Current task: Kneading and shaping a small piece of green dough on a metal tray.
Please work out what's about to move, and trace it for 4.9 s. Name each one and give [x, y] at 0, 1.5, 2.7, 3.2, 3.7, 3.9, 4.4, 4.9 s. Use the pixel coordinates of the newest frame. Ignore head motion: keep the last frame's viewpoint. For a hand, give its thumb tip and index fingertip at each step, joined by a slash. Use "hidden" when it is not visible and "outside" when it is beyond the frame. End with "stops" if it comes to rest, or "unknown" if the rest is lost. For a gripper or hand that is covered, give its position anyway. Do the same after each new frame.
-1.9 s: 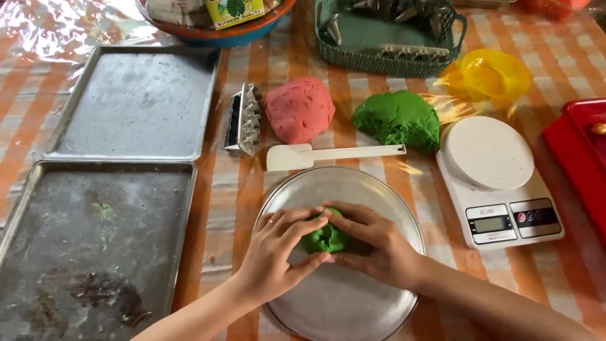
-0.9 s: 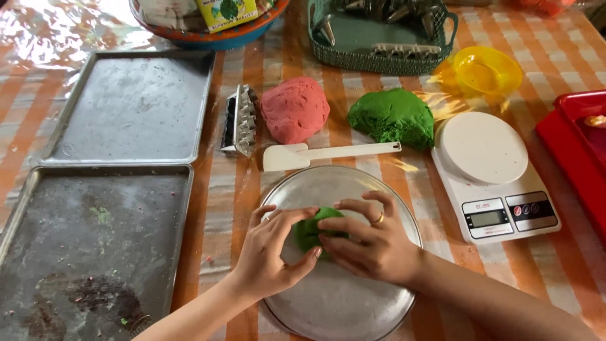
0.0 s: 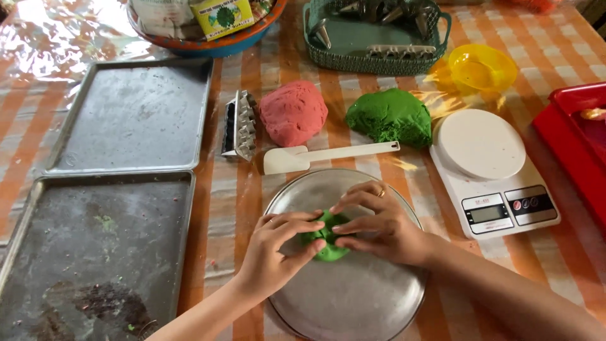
small green dough ball: [328, 237] [345, 257] hidden [337, 253] [354, 258] [352, 243] [340, 278] [340, 272]
left hand: [324, 243]/[323, 228] [334, 280]/[332, 276] [326, 278]/[318, 250] [325, 273]/[316, 248] [326, 271]/[319, 246] [326, 271]/[319, 248] [316, 257]/[301, 198] [325, 290]/[309, 200]
right hand: [336, 248]/[334, 233] [338, 288]/[323, 221] [320, 268]/[318, 246] [319, 272]/[323, 258] [351, 288]/[328, 249] [346, 267]/[332, 226] [330, 300]/[313, 278] [325, 274]/[322, 264]

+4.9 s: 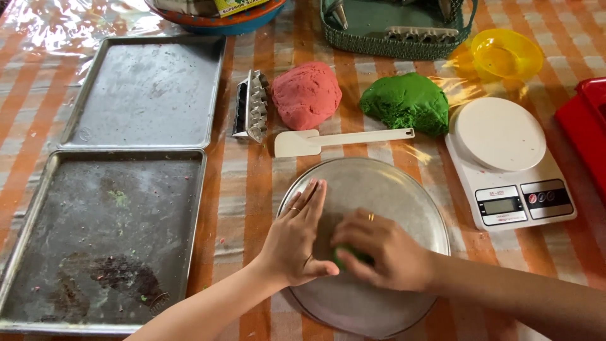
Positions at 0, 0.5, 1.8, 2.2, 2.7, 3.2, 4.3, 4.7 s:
small green dough ball: [352, 256] [352, 261] hidden [380, 223] [376, 239] hidden [382, 237] [386, 246]
left hand: [336, 272]/[323, 184] [333, 273]/[328, 187] [336, 268]/[331, 190] [352, 255]/[332, 198] [374, 281]/[380, 256] [407, 254]/[393, 246] [399, 257]/[398, 233] [404, 249]/[396, 249]
right hand: [337, 256]/[334, 247] [334, 276]/[332, 246] [332, 273]/[350, 269] [374, 189]/[374, 201] [381, 196]/[376, 197] [383, 179]/[384, 181] [378, 183]/[379, 185] [377, 185]/[378, 187]

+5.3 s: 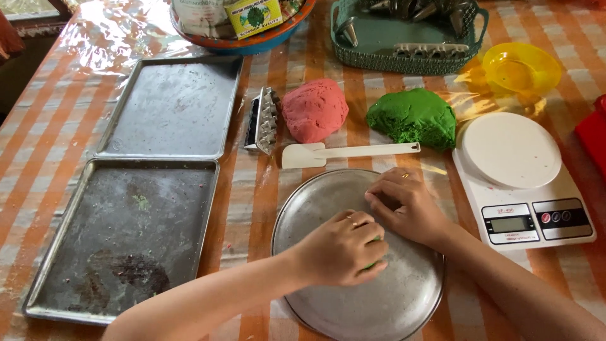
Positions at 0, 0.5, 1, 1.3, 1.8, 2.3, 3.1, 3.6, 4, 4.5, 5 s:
small green dough ball: [369, 256] [368, 245] [352, 252] [353, 250] [362, 259] [359, 255] [359, 222] [369, 262] [359, 240] [349, 217] [355, 228]
left hand: [386, 263]/[377, 249] [384, 263]/[375, 239] [364, 267]/[368, 239] [363, 261]/[362, 249] [379, 263]/[373, 258] [373, 264]/[373, 261] [361, 247]/[372, 210] [383, 266]/[376, 248] [385, 269]/[378, 266] [370, 218]/[358, 208] [363, 256]/[359, 242]

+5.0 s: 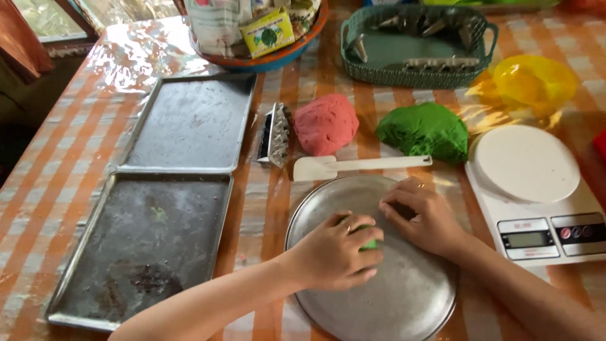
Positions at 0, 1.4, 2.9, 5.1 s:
small green dough ball: [366, 242] [371, 244] [362, 256] [367, 269]
left hand: [375, 269]/[371, 256] [389, 246]/[383, 241] [374, 259]/[370, 250] [368, 294]/[378, 260]

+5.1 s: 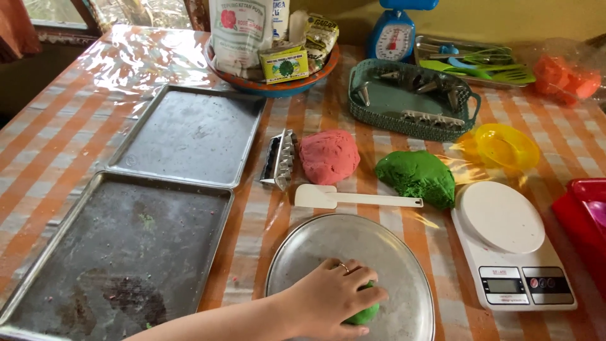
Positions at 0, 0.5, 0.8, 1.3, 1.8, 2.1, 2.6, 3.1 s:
steel rolling pin: hidden hidden hidden [421, 272] [383, 302] [374, 295] [375, 298] [370, 308]
left hand: [366, 330]/[377, 295] [367, 331]/[373, 295] [371, 330]/[387, 286] [345, 319]/[349, 298] [342, 305]/[326, 279] [349, 307]/[324, 273] [346, 307]/[311, 277] [334, 322]/[294, 295]

